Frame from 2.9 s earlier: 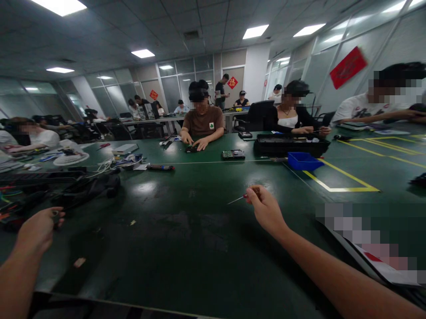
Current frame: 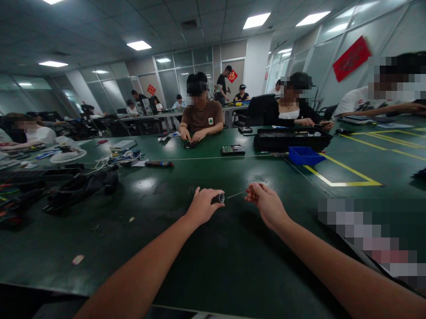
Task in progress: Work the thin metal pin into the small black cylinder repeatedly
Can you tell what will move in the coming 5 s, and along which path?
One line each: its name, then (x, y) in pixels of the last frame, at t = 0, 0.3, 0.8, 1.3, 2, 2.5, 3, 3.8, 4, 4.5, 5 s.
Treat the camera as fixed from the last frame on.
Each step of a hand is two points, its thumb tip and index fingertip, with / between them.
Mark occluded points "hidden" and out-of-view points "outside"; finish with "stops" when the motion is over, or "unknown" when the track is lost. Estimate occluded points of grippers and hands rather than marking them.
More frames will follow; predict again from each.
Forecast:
right hand: (252, 182)/(248, 187) (247, 184)/(243, 189) (245, 187)/(242, 189) (245, 187)/(242, 189) (245, 187)/(241, 189) (246, 186)/(242, 188) (244, 188)/(241, 192) (249, 183)/(245, 188) (247, 183)/(244, 188) (247, 183)/(244, 190) (244, 187)/(241, 192)

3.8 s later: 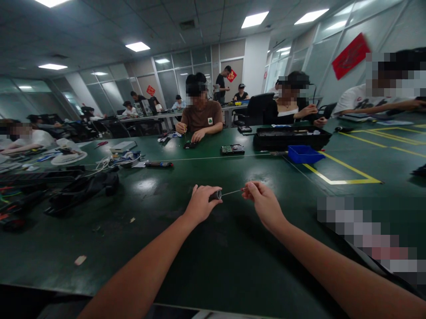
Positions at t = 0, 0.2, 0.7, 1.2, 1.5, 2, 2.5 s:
small black cylinder: (216, 196) (217, 195) (217, 195) (217, 197) (218, 191) (216, 197) (205, 184)
thin metal pin with red handle: (237, 191) (238, 190) (237, 190) (235, 193) (238, 188) (240, 191) (248, 187)
small round silver-rimmed cap: (219, 194) (221, 195) (221, 194) (221, 197) (222, 190) (220, 197) (242, 206)
left hand: (221, 201)/(222, 190) (222, 201)/(223, 190) (224, 201)/(223, 190) (223, 203)/(223, 192) (223, 197)/(224, 186) (221, 202)/(221, 193) (211, 183)/(212, 182)
right hand: (248, 182)/(244, 188) (247, 183)/(243, 187) (246, 183)/(243, 189) (243, 186)/(240, 191) (247, 182)/(245, 186) (250, 182)/(247, 188) (258, 176)/(253, 181)

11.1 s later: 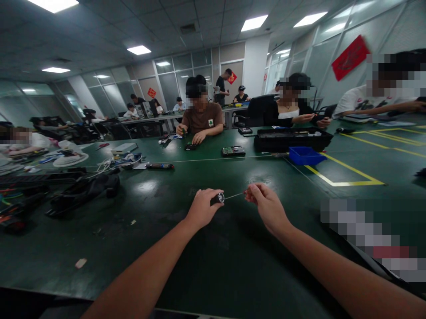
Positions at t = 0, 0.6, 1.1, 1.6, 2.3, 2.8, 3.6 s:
small black cylinder: (218, 198) (219, 200) (218, 201) (219, 201) (218, 199) (208, 189) (221, 197)
left hand: (222, 203)/(224, 192) (223, 205)/(225, 193) (223, 206)/(225, 194) (224, 207)/(227, 194) (223, 205)/(224, 194) (214, 190)/(213, 183) (224, 198)/(224, 198)
right hand: (251, 183)/(247, 189) (248, 186)/(245, 189) (247, 189)/(244, 191) (244, 192)/(241, 192) (249, 188)/(246, 189) stops

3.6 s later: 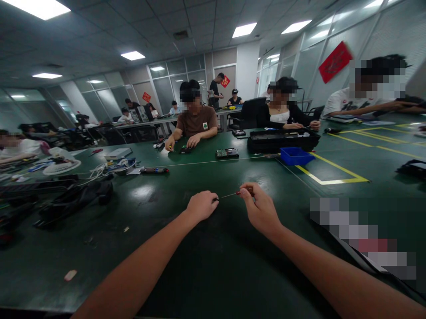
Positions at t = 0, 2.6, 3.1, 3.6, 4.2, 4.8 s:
small black cylinder: (215, 200) hidden hidden hidden (166, 194) (211, 205)
thin metal pin with red handle: (233, 194) (232, 195) (232, 196) (232, 196) (231, 196) (232, 203)
small round silver-rimmed cap: hidden hidden hidden hidden (167, 194) (213, 204)

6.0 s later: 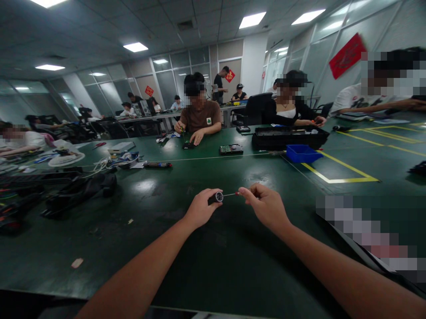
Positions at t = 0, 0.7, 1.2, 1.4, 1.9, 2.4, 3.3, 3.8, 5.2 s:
right hand: (241, 189)/(243, 197) (243, 190)/(238, 192) (250, 181)/(247, 187) (249, 182)/(246, 186) (242, 185)/(240, 188) (243, 185)/(240, 188) (248, 184)/(244, 187) (246, 186)/(243, 189) (249, 183)/(246, 187)

